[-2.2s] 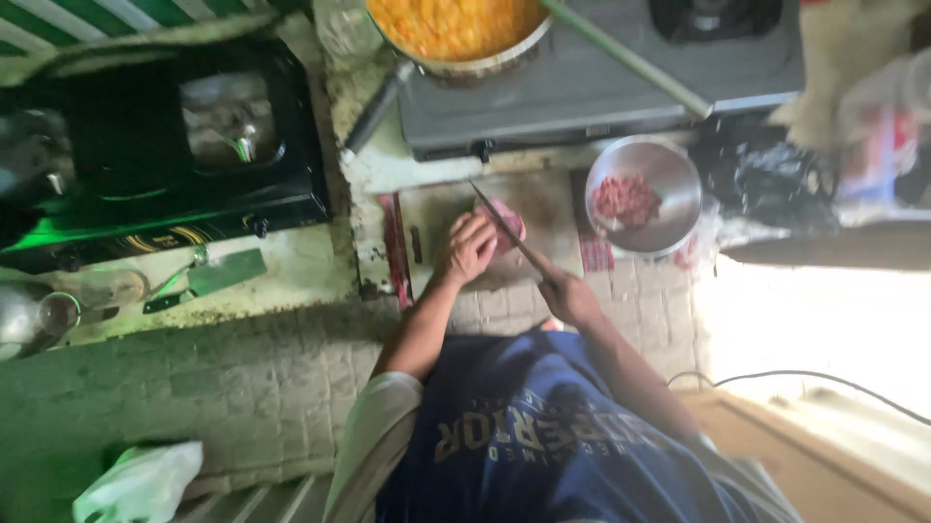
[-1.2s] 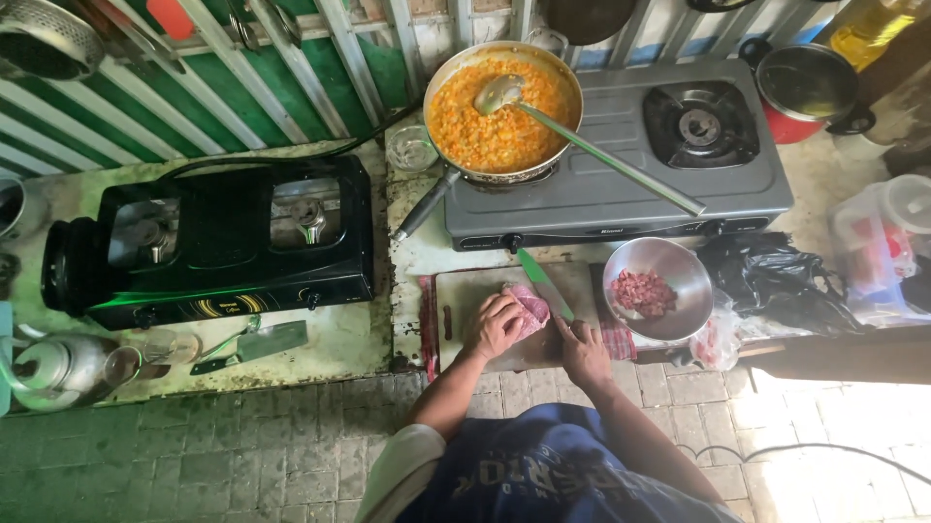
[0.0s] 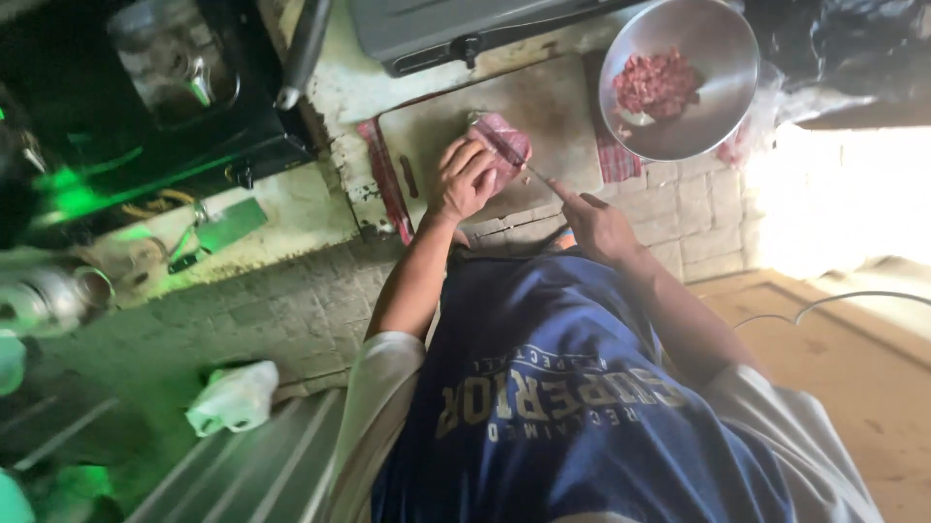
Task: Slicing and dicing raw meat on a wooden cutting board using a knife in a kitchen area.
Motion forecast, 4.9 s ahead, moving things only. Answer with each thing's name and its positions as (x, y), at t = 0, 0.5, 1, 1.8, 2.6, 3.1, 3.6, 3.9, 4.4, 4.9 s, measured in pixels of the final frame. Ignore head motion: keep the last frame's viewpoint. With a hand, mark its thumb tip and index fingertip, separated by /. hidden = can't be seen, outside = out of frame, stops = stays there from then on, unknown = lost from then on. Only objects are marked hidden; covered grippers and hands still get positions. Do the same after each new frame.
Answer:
large kitchen knife: (527, 167) (508, 158) (517, 171) (539, 196) (495, 164) (503, 160) (533, 193) (553, 210) (490, 164) (485, 166)
large fatty chunk of raw meat: (496, 151) (496, 148) (496, 148) (476, 153) (476, 152) (478, 149) (445, 156) (425, 169) (405, 143) (406, 152)
left hand: (494, 171)/(494, 153) (499, 168)/(496, 152) (498, 166)/(493, 152) (469, 186)/(466, 179) (477, 184)/(473, 173) (482, 178)/(477, 169) (428, 168)/(424, 156) (399, 174)/(397, 154) (434, 153)/(362, 136) (421, 162)/(370, 148)
right hand: (565, 210)/(550, 187) (551, 202)/(533, 173) (552, 203)/(530, 175) (589, 245)/(572, 212) (528, 195)/(518, 190) (525, 186)/(525, 176) (578, 211)/(578, 201) (592, 252)/(574, 225) (515, 204)/(505, 195) (510, 206)/(501, 189)

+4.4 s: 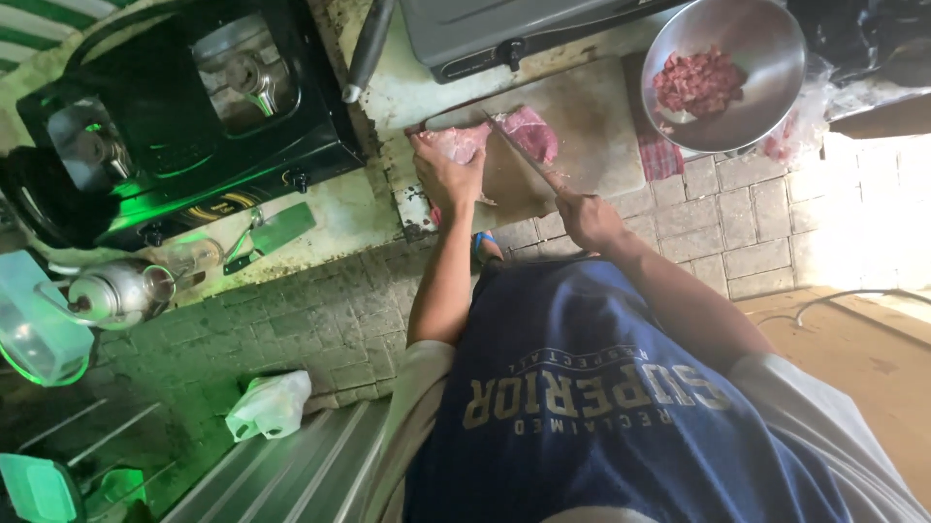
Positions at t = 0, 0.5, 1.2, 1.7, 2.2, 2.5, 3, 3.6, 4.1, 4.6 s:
large kitchen knife: (535, 164) (532, 163) (532, 175) (613, 172) (611, 174) (608, 178) (610, 161) (589, 121) stops
large fatty chunk of raw meat: (454, 145) (453, 156) (442, 186) (472, 153) (453, 143) stops
small lean piece of raw meat: (531, 134) (531, 134) (531, 134) (531, 134) (531, 138) (534, 140) (559, 190) (551, 184) (546, 176) (563, 192)
left hand: (481, 153)/(415, 138) (468, 165)/(420, 151) (457, 201)/(417, 177) (471, 163)/(467, 144) (536, 151)/(526, 100) (543, 137)/(531, 123) (558, 185)/(564, 171) (549, 174)/(550, 168) (539, 168)/(535, 139) (566, 199)/(583, 178)
right hand: (561, 199)/(550, 192) (558, 199)/(548, 183) (556, 212)/(536, 181) (629, 225)/(629, 188) (618, 219)/(626, 185) (613, 227)/(617, 187) (637, 208)/(628, 170) (616, 179)/(603, 154) (828, 285)/(802, 270) (597, 190)/(610, 145)

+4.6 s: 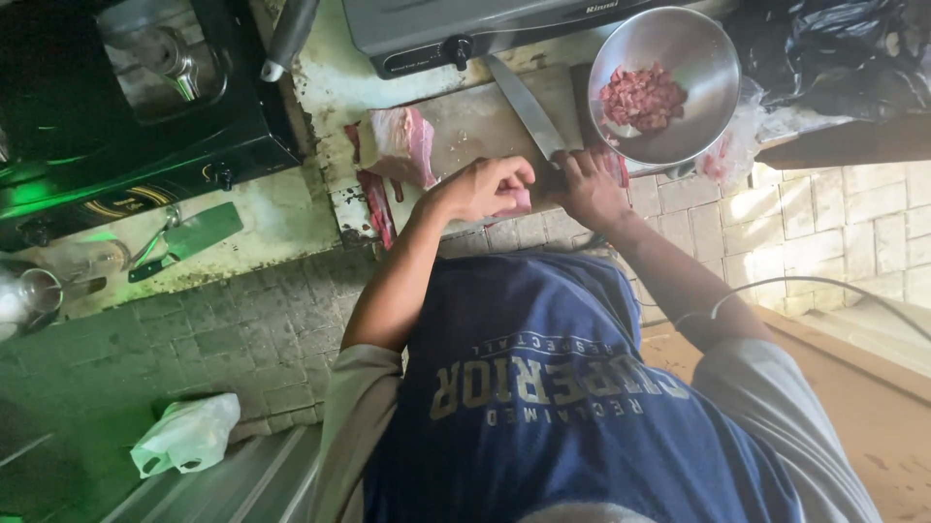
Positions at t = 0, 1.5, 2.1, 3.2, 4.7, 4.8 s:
large kitchen knife: (538, 125) (533, 168) (528, 169) (533, 184) (511, 159) (524, 177)
small lean piece of raw meat: (511, 198) (508, 165) (506, 166) stops
left hand: (513, 205)/(531, 183) (518, 184)/(517, 166) (517, 181)/(516, 167) (515, 177)/(512, 161) stops
right hand: (547, 200)/(560, 154) (566, 221)/(554, 185) (560, 224)/(549, 192) (568, 231)/(551, 196) (549, 206)/(522, 166) (565, 224)/(541, 186)

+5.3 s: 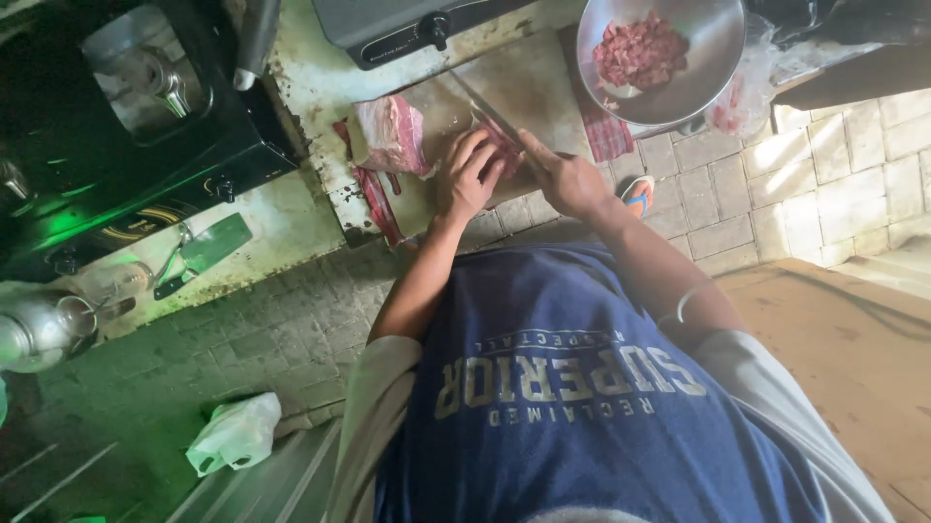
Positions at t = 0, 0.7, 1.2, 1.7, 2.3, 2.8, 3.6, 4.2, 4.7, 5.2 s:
large kitchen knife: (502, 125) (523, 158) (516, 150) (521, 160) (528, 162) (516, 163) (507, 159) (512, 164) (489, 127) (488, 115)
small lean piece of raw meat: (499, 150) (497, 152) (493, 144) (491, 144) (489, 153) (490, 157) (482, 157) (482, 155) (482, 151) (478, 160)
left hand: (504, 157)/(497, 144) (500, 156)/(494, 143) (499, 150)/(493, 135) (498, 148)/(492, 134) (498, 155)/(488, 140) (492, 161)/(488, 147) (489, 162)/(484, 148) (489, 154)/(480, 142) (486, 162)/(481, 148) (485, 161)/(480, 154)
right hand: (540, 166)/(520, 132) (569, 205)/(545, 173) (559, 188)/(533, 156) (570, 207)/(541, 166) (579, 210)/(561, 177) (564, 205)/(539, 175) (563, 200)/(531, 165) (553, 208)/(525, 163) (532, 181)/(512, 138) (531, 180)/(515, 129)

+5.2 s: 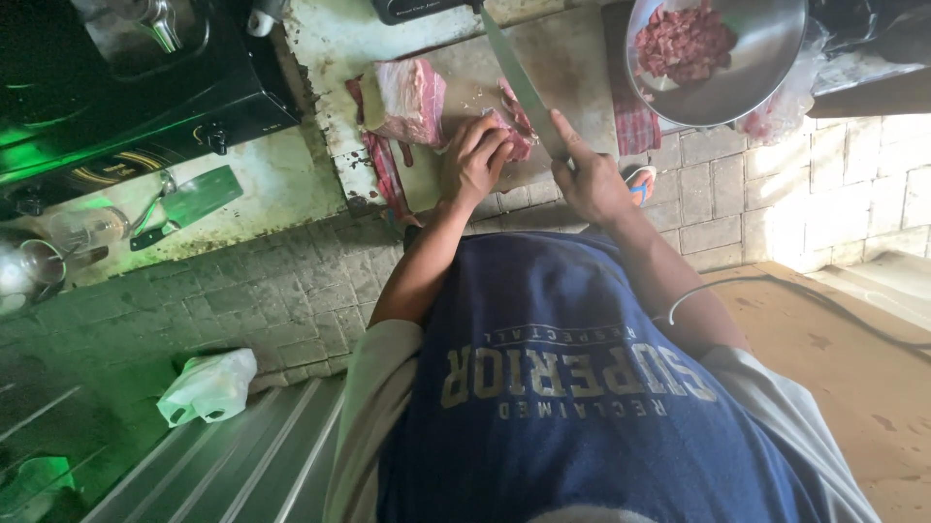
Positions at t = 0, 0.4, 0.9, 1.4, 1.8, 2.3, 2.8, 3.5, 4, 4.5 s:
large kitchen knife: (527, 94) (535, 86) (533, 148) (534, 155) (516, 129) (523, 95) (528, 103) (604, 123) (607, 136) (594, 143)
left hand: (513, 143)/(508, 134) (512, 144)/(507, 136) (510, 143)/(510, 132) (511, 139)/(511, 128) (513, 141)/(512, 132) (493, 126)/(493, 118) (505, 100)/(502, 70) (494, 55)/(496, 44) (511, 102)/(522, 104) (511, 101)/(510, 106)
right hand: (562, 170)/(553, 114) (567, 163)/(559, 110) (579, 201)/(558, 164) (580, 205)/(557, 161) (562, 189)/(539, 145) (557, 162)/(544, 109) (558, 165)/(556, 107) (618, 197)/(628, 136) (615, 204)/(626, 148) (607, 210)/(611, 152)

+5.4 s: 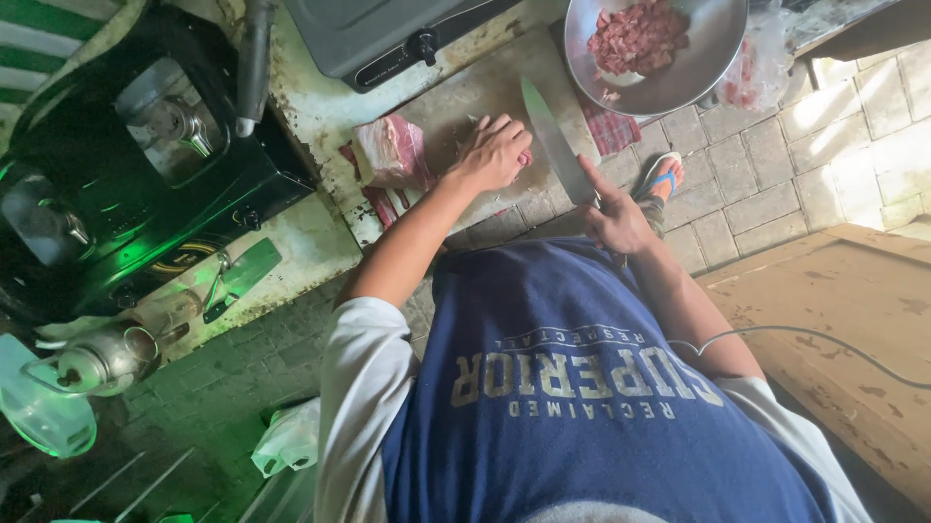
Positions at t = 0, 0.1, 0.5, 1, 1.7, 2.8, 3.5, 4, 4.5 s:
large kitchen knife: (560, 153) (559, 150) (560, 148) (565, 149) (585, 148) (572, 140) (563, 139) (556, 124) (557, 133)
thin strips of raw meat: (522, 155) (522, 155) (512, 162) (461, 121) (523, 115) (538, 121) (535, 118) (536, 104) (533, 118)
left hand: (520, 156)/(518, 152) (519, 157)/(520, 149) (514, 164)/(513, 156) (481, 139)/(475, 121) (525, 136)/(518, 91) (543, 134)/(539, 112) (542, 118)/(548, 109) (543, 117)/(546, 109) (540, 128)/(531, 104)
right hand: (588, 213)/(576, 158) (587, 212)/(576, 157) (589, 211)/(576, 157) (594, 210)/(580, 154) (601, 205)/(605, 155) (592, 202)/(586, 156) (591, 198)/(577, 154) (591, 187)/(568, 135) (589, 194)/(573, 141)

